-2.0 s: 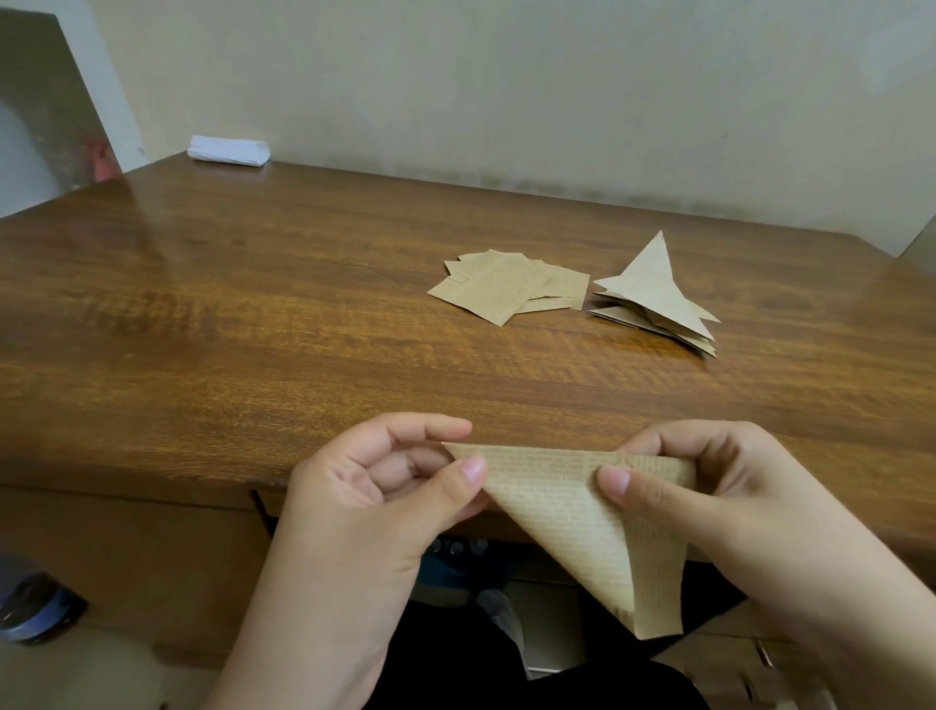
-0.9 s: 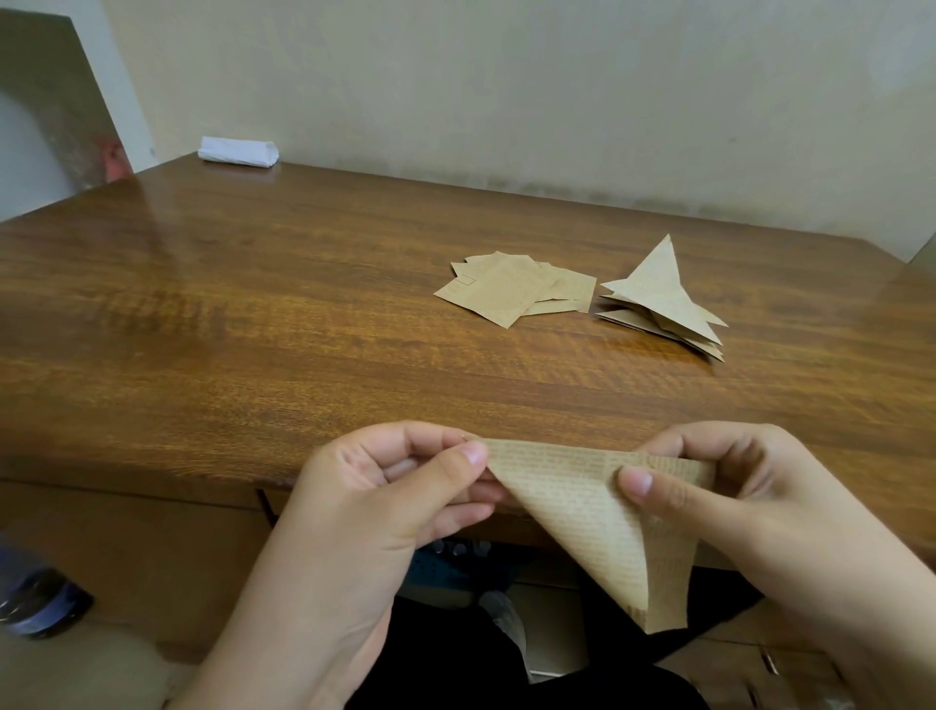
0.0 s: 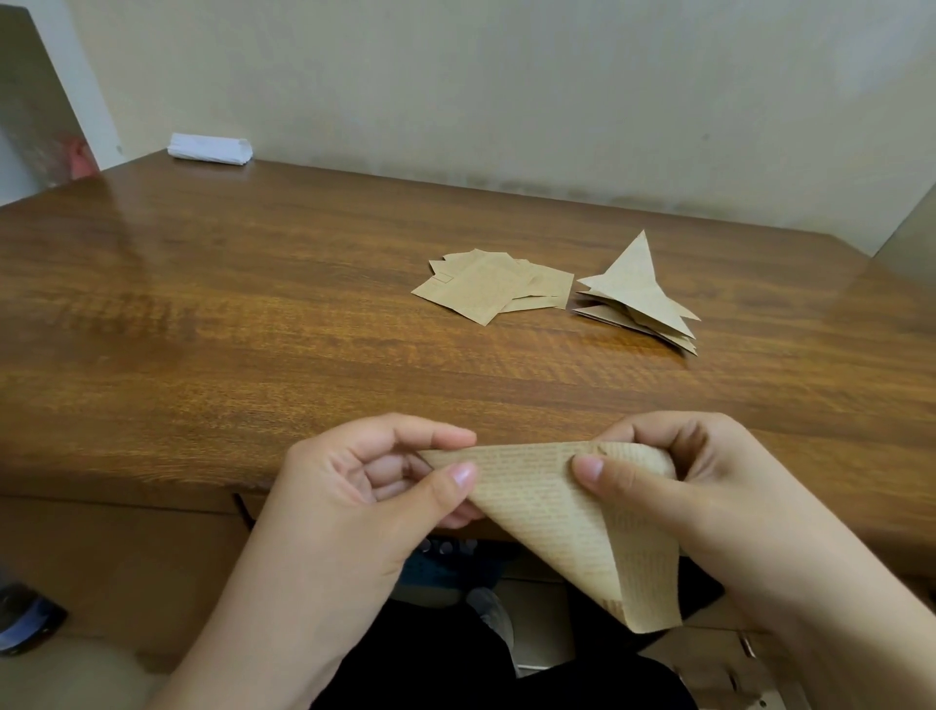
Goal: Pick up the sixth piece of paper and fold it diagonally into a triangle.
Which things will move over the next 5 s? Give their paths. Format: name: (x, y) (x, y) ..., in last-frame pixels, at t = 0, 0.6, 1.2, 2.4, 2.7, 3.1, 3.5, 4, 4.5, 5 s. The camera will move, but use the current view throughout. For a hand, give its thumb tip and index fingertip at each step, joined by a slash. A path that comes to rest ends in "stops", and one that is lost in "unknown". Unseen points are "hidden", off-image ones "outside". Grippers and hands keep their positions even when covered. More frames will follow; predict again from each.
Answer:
brown printed paper sheet: (578, 515) (575, 520) (576, 521) (578, 510) (578, 505) (577, 508) (572, 472) (533, 409) (526, 411) (505, 397)
left hand: (483, 486)/(495, 434) (478, 486)/(484, 442) (456, 463)/(453, 402) (498, 504)/(493, 468) (489, 501)/(491, 461) (477, 498)/(489, 459) (474, 470)/(495, 462) (494, 434)/(519, 398) (495, 446)/(524, 410) (496, 440)/(524, 405)
right hand: (572, 467)/(565, 491) (551, 465)/(567, 497) (577, 480)/(579, 503) (572, 479)/(576, 473) (574, 474)/(573, 469) (545, 468)/(571, 473) (545, 427)/(548, 435) (489, 383)/(487, 363) (493, 381)/(491, 364) (503, 413)/(502, 408)

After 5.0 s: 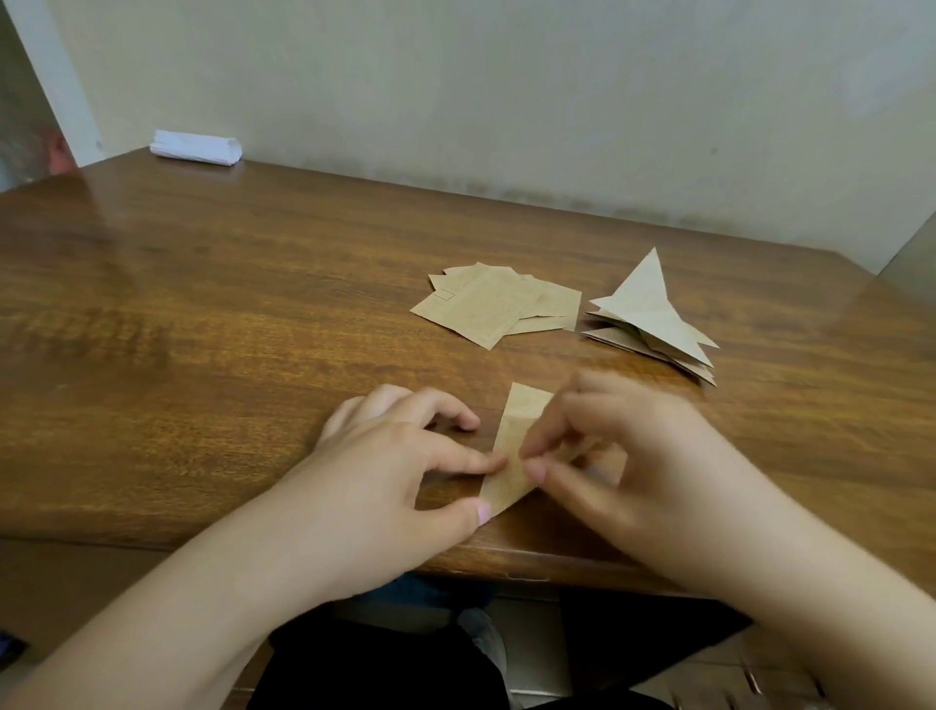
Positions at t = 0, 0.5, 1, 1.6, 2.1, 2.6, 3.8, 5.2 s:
brown printed paper sheet: (518, 444) (547, 440) (533, 436) (550, 442) (533, 437) (549, 440) (549, 444) (553, 486)
left hand: (508, 494)/(537, 450) (509, 510)/(534, 457) (514, 510)/(533, 466) (504, 514)/(534, 473) (503, 508)/(533, 470) (503, 515)/(532, 480) (495, 506)/(530, 461) (524, 516)/(558, 446)
right hand: (518, 465)/(515, 457) (537, 553)/(495, 514) (511, 499)/(517, 511) (585, 453)/(597, 463) (521, 472)/(541, 486) (586, 447)/(601, 459) (651, 482)/(586, 441) (567, 574)/(537, 556)

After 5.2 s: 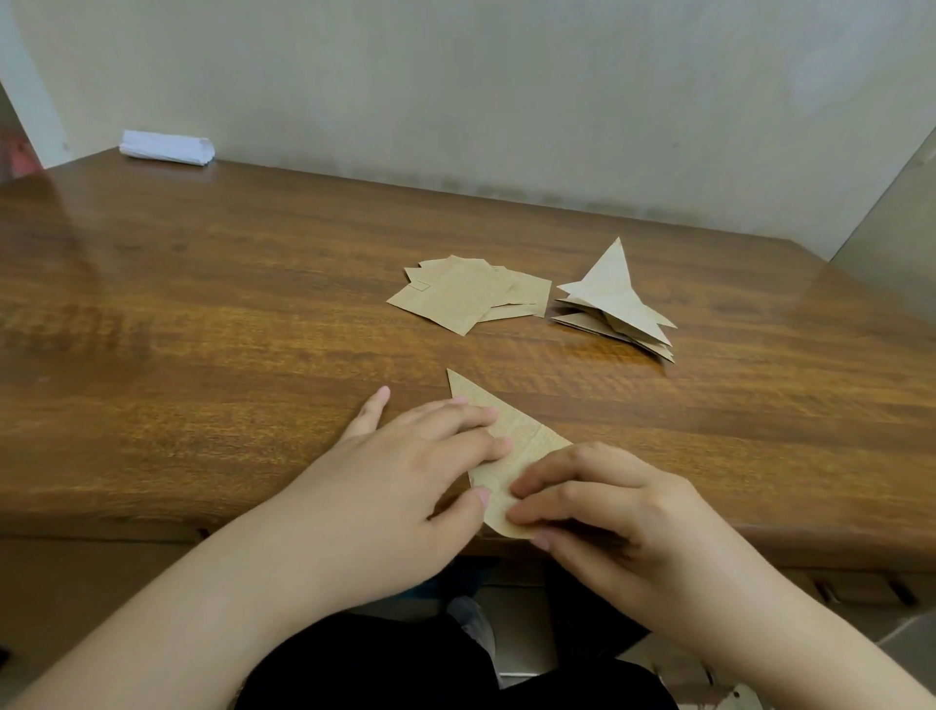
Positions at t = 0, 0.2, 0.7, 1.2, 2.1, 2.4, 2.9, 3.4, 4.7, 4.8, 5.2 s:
brown printed paper sheet: (521, 451) (516, 448) (508, 458) (505, 458) (523, 503) (518, 510) (521, 518) (527, 524) (540, 526) (548, 524) (554, 503)
left hand: (493, 476)/(526, 417) (493, 483)/(525, 425) (487, 544)/(495, 504) (501, 574)/(512, 508) (409, 446)/(426, 434) (414, 444)/(423, 432) (417, 450)/(419, 445) (404, 431)/(436, 443) (435, 476)/(445, 422) (451, 483)/(464, 423) (411, 452)/(434, 445)
right hand: (534, 527)/(507, 515) (545, 513)/(520, 508) (550, 467)/(529, 451) (471, 432)/(506, 423) (517, 496)/(495, 388) (533, 485)/(496, 448) (537, 487)/(496, 456) (533, 486)/(504, 463) (529, 488)/(506, 478) (524, 480)/(503, 472) (536, 452)/(523, 456)

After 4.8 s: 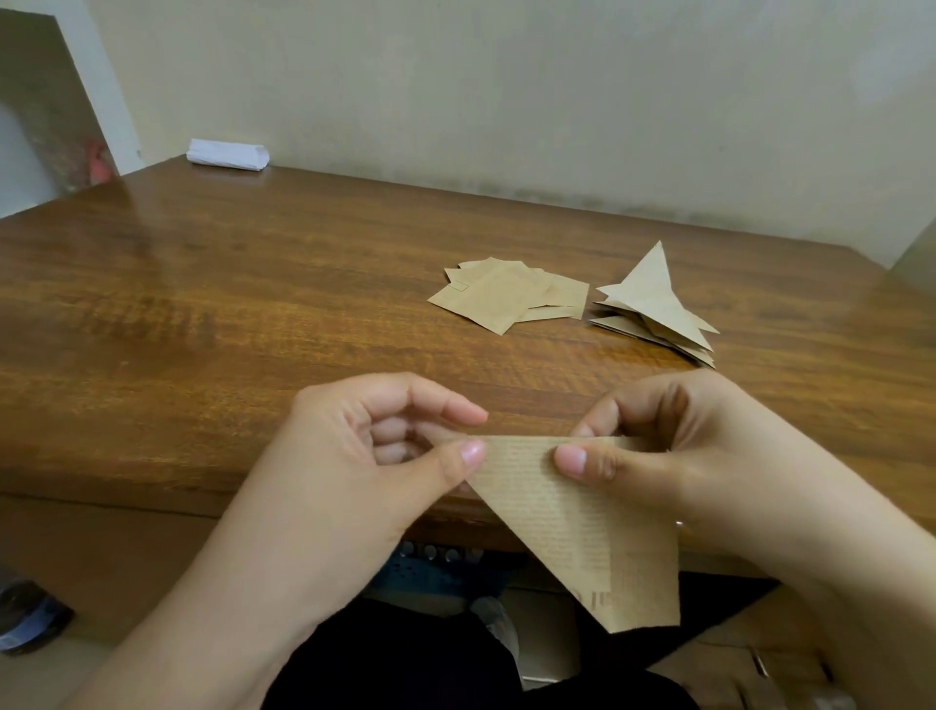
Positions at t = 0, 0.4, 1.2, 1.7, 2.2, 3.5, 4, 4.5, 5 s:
brown printed paper sheet: (588, 512) (592, 496) (564, 422) (559, 413) (557, 418) (561, 446) (550, 431) (542, 427) (539, 427)
left hand: (496, 469)/(509, 414) (454, 442)/(477, 436) (504, 461)/(545, 428) (507, 458)/(547, 429) (502, 459)/(544, 432) (555, 459)/(564, 423) (536, 470)/(539, 484) (530, 524)/(535, 483) (541, 558)/(528, 485)
right hand: (567, 468)/(544, 463) (577, 445)/(562, 450) (511, 399)/(519, 393) (531, 517)/(494, 474) (631, 476)/(576, 454) (588, 495)/(568, 491) (562, 499)/(554, 501) (551, 480)/(564, 488) (557, 479)/(573, 491)

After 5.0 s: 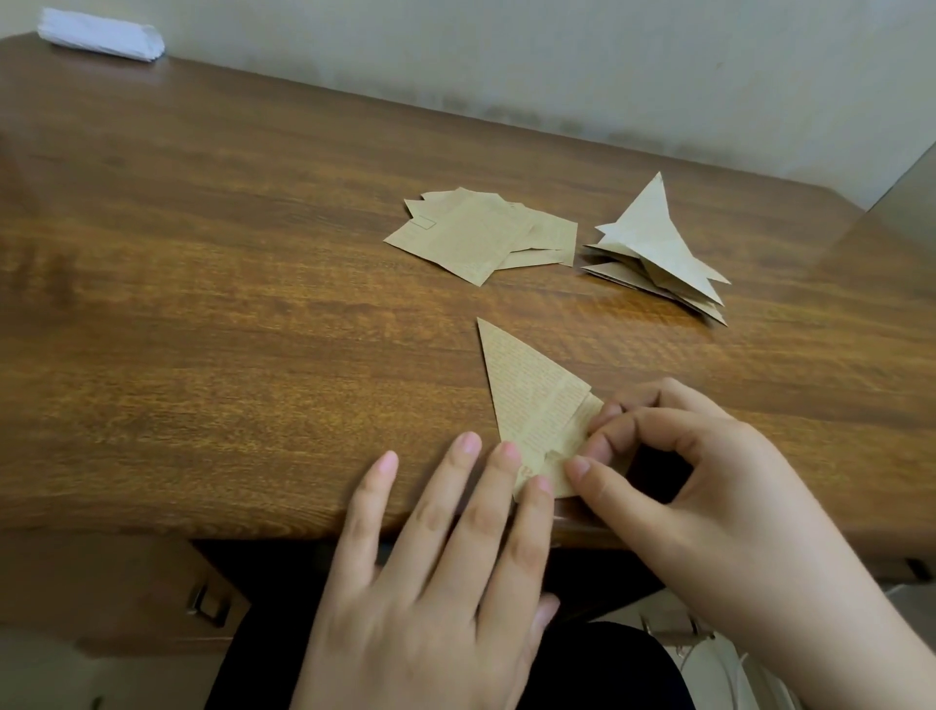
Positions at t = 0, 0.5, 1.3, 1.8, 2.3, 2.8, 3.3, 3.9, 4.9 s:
brown printed paper sheet: (538, 410) (540, 412) (540, 412) (540, 414) (543, 414) (548, 414) (559, 426) (562, 427) (549, 439)
left hand: (542, 576)/(524, 485) (529, 573)/(540, 488) (521, 567)/(521, 474) (511, 562)/(516, 493) (506, 555)/(522, 488) (485, 554)/(533, 491) (484, 550)/(528, 484) (481, 559)/(530, 492) (493, 579)/(510, 511)
right hand: (564, 481)/(584, 494) (561, 476)/(586, 488) (564, 471)/(584, 490) (564, 474)/(589, 491) (567, 470)/(586, 491) (585, 491)/(548, 468) (621, 516)/(581, 477) (623, 531)/(578, 496) (506, 475)/(530, 491)

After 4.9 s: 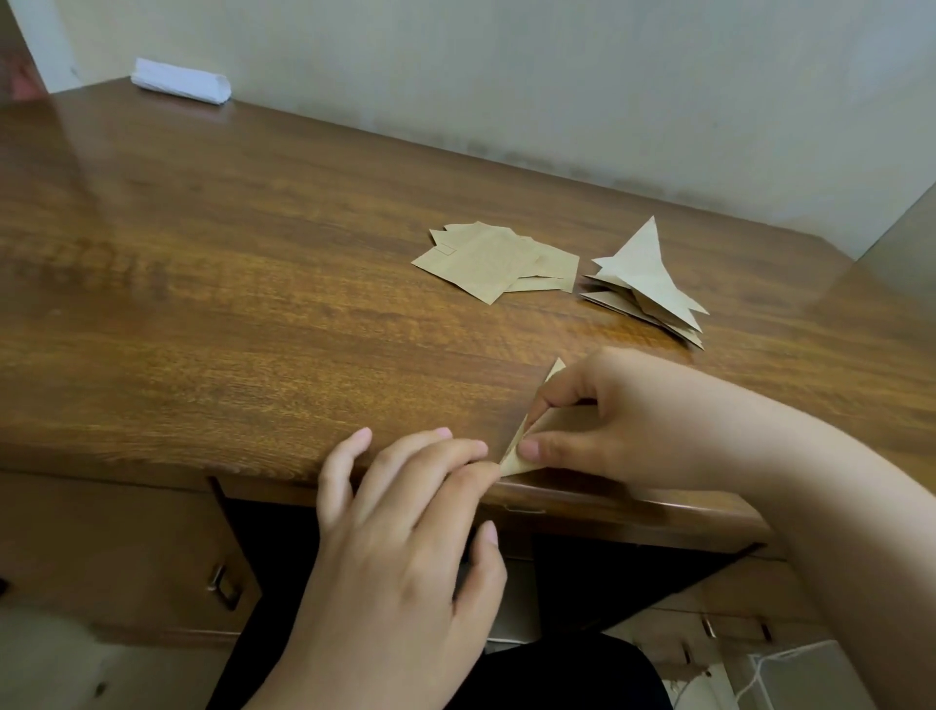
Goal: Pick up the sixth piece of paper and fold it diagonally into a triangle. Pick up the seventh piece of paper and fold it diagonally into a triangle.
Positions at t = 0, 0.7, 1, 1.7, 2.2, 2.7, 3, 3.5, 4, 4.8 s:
brown printed paper sheet: (538, 422) (551, 419) (561, 420) (566, 425) (559, 412) (563, 426) (567, 426) (558, 428) (596, 456) (631, 292)
left hand: (488, 528)/(505, 480) (490, 514)/(505, 507) (507, 458)/(512, 475) (541, 447)/(564, 424) (530, 454)/(564, 430) (524, 451)/(559, 423) (522, 452)/(556, 423) (521, 449)/(555, 414) (566, 479)/(545, 490) (513, 254)/(515, 242)
right hand: (502, 448)/(521, 462) (528, 427)/(552, 402) (540, 439)/(568, 391) (552, 498)/(531, 459) (538, 455)/(538, 470) (592, 456)/(607, 472) (627, 443)/(631, 449) (582, 444)/(555, 422) (601, 500)/(580, 476) (646, 265)/(650, 271)

